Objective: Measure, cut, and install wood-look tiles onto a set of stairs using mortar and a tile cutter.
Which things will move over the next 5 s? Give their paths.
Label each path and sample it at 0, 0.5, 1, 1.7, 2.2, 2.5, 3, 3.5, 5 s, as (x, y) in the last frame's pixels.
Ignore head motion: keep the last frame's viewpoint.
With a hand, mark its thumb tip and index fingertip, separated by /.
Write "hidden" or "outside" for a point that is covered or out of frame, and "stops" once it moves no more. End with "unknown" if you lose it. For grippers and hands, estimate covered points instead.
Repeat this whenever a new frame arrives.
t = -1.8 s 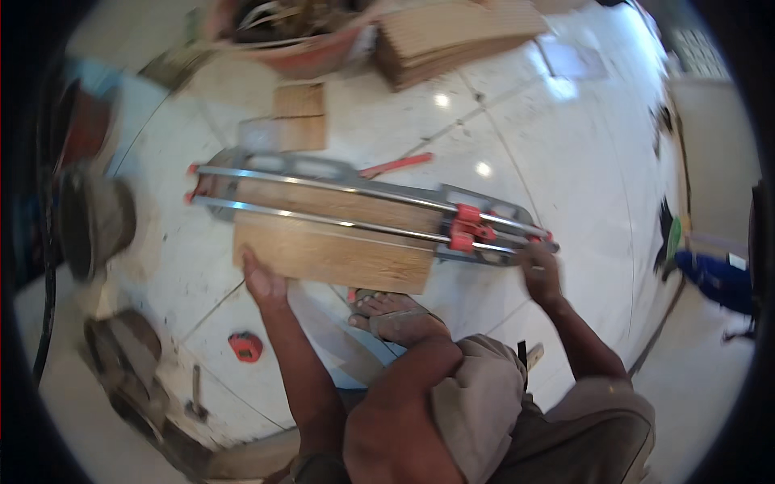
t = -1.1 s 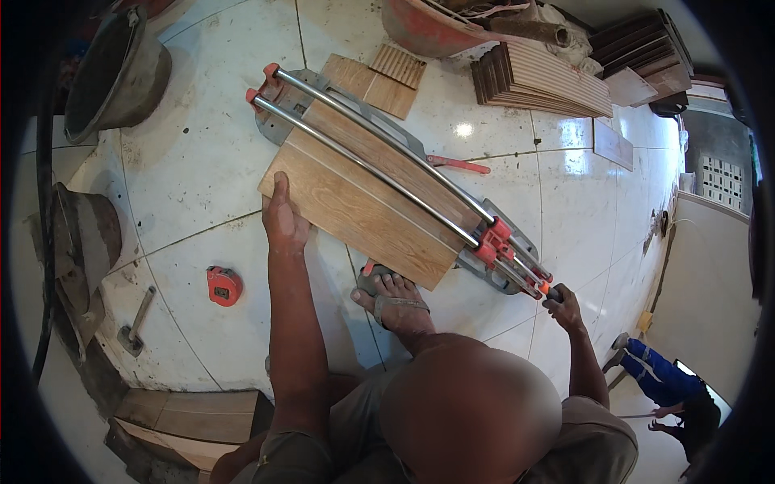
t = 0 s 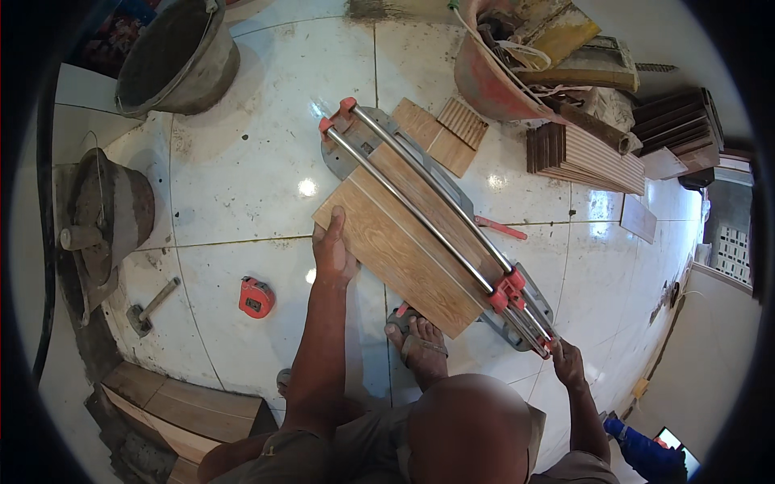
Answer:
wide wood-look tile: (403, 248) (404, 246) (405, 248) (405, 246) (410, 245) (406, 243) (395, 259) (316, 280) (341, 328)
tile cutter's red sliding carriage with handle: (515, 299) (448, 217) (365, 137) (363, 134) (371, 144) (485, 265) (533, 323) (533, 323) hidden
narrow wood-look tile offcut strip: hidden hidden hidden hidden hidden hidden (439, 217) (441, 181) (487, 191)
left hand: (340, 209)/(338, 197) (342, 208)/(339, 195) (342, 207)/(340, 195) (340, 203)/(339, 192) (339, 205)/(338, 193) (335, 206)/(335, 194) (330, 247)/(334, 234) (241, 307)/(251, 287) (337, 361)/(359, 346)
right hand: (556, 340)/(550, 345) (516, 286)/(518, 301) (443, 209)/(456, 232) (444, 231)/(458, 223) (463, 242)/(480, 238) (544, 346)/(554, 341) (531, 284)/(539, 273) (494, 223)/(496, 201) (377, 282)/(381, 248)

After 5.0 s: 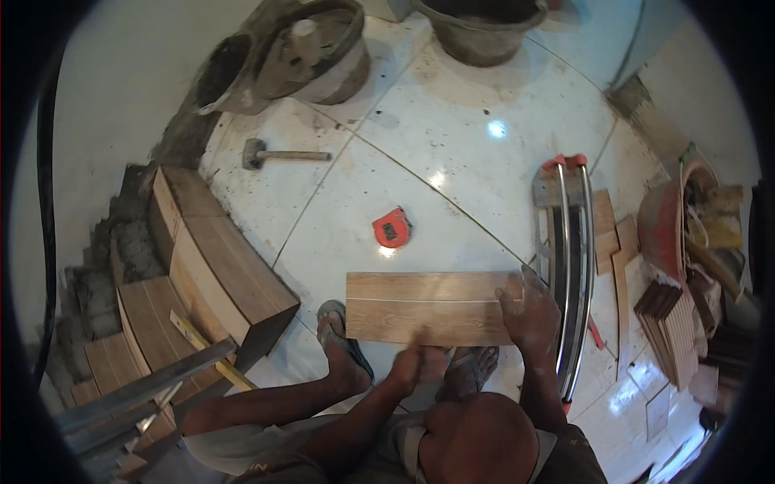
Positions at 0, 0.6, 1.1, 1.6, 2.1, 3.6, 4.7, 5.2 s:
red tape measure: (392, 229) (402, 260) (261, 315) (262, 322) (270, 346) (282, 375) (276, 375) (275, 375)
left hand: (401, 328)/(420, 332) (410, 283)/(397, 244) (278, 324)/(277, 293) (260, 292)/(272, 289) (260, 325)/(277, 320) (290, 355)/(304, 354) (291, 355)/(312, 350) (290, 354)/(310, 350)
right hand: (495, 298)/(516, 277) (409, 238)/(408, 223) (362, 142)/(346, 123) (187, 153)/(197, 140) (209, 272)/(222, 269) (198, 249)/(205, 244) stops

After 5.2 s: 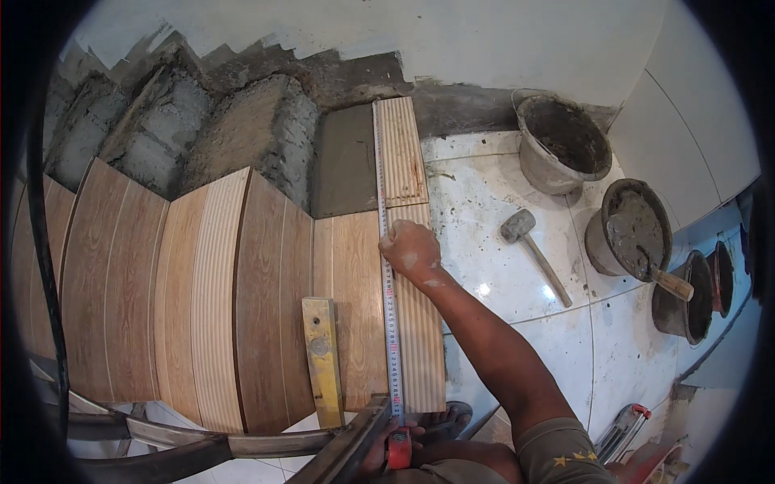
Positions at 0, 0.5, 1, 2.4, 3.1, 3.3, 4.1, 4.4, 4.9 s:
red tape measure: (398, 449) (399, 449) (398, 448) (404, 444) (520, 433) (494, 428) (476, 401) stops
left hand: (395, 420)/(413, 425) (395, 418)/(414, 424) (395, 418)/(412, 424) (393, 412)/(413, 419) (530, 412)/(522, 412) (512, 413)/(500, 417) (492, 388)/(477, 383) (497, 387)/(482, 381) (490, 389)/(473, 379)
right hand: (386, 242)/(395, 242) (386, 243)/(395, 242) (385, 243)/(395, 243) (412, 258)/(418, 262) (555, 421)/(541, 423) (542, 452)/(548, 446) (552, 449)/(569, 434) (558, 449)/(563, 444) (559, 451)/(562, 447)

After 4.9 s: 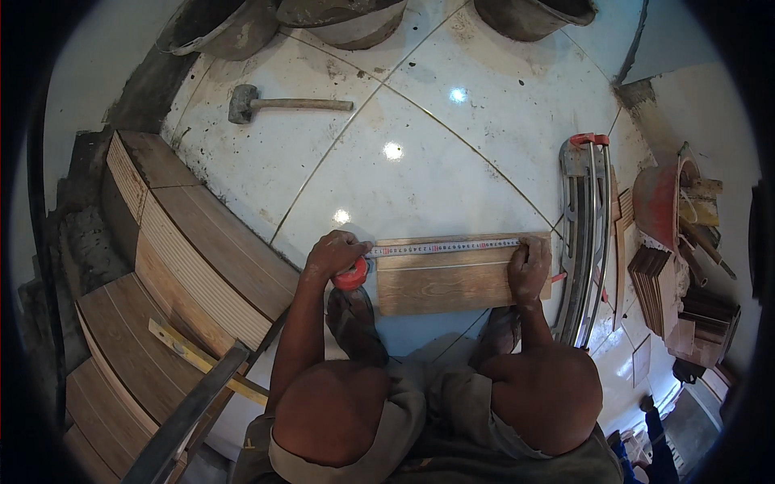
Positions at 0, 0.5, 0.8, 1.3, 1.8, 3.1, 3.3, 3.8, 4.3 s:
wide wood-look tile: (460, 273) (460, 273) (460, 273) (460, 273) (460, 273) (460, 273) (460, 273) (445, 259) (431, 254)
red tape measure: (351, 273) (354, 269) (354, 269) (355, 270) (355, 271) (344, 272) (333, 255) (312, 214) (312, 214)
left hand: (369, 247)/(355, 249) (372, 244)/(351, 249) (371, 245)/(351, 248) (373, 243)/(350, 245) (372, 245)/(352, 248) (358, 243)/(342, 254) (336, 222)/(326, 231) (373, 263)/(362, 238) (366, 250)/(355, 266)
right hand: (525, 248)/(524, 241) (529, 247)/(529, 239) (529, 247)/(528, 240) (528, 253)/(526, 241) (528, 254)/(527, 242) (534, 227)/(535, 215) (559, 258)/(563, 253) (489, 295)/(475, 301) (484, 291)/(483, 312)

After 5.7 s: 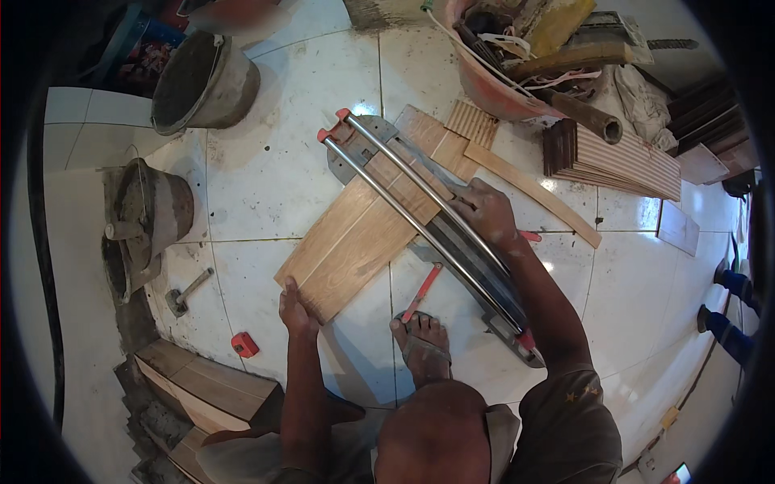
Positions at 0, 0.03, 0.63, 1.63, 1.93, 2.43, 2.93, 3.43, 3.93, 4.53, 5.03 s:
left hand: (287, 279)/(295, 279) (288, 279)/(296, 279) (297, 285)/(301, 277) (300, 281)/(302, 274) stops

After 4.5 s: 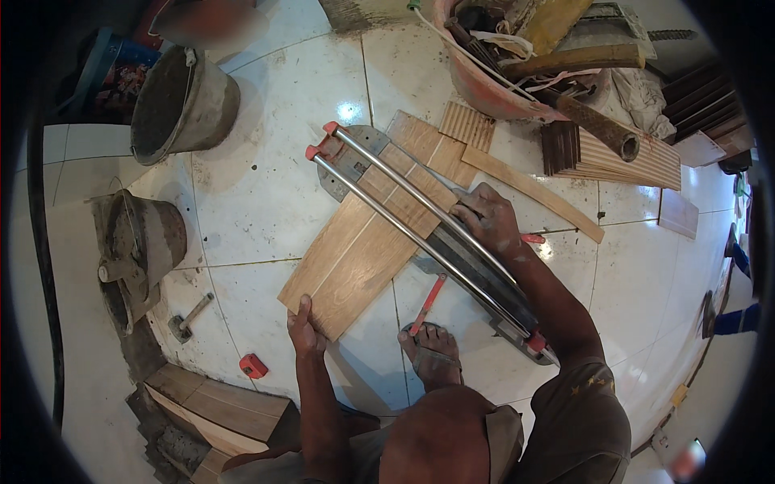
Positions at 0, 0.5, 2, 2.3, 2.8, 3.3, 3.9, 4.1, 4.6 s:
tile cutter's red sliding carriage with handle: (536, 342) (536, 342) (536, 342) (550, 338) (538, 322) (439, 233) (434, 227) (417, 215) (317, 168)
right hand: (458, 211)/(457, 200) (459, 210)/(456, 199) (552, 272)/(558, 256) (588, 356)/(582, 370) (583, 366)/(580, 380) (525, 315)/(523, 309) (519, 313)/(520, 301) (506, 302)/(509, 292) (437, 241)/(456, 237)

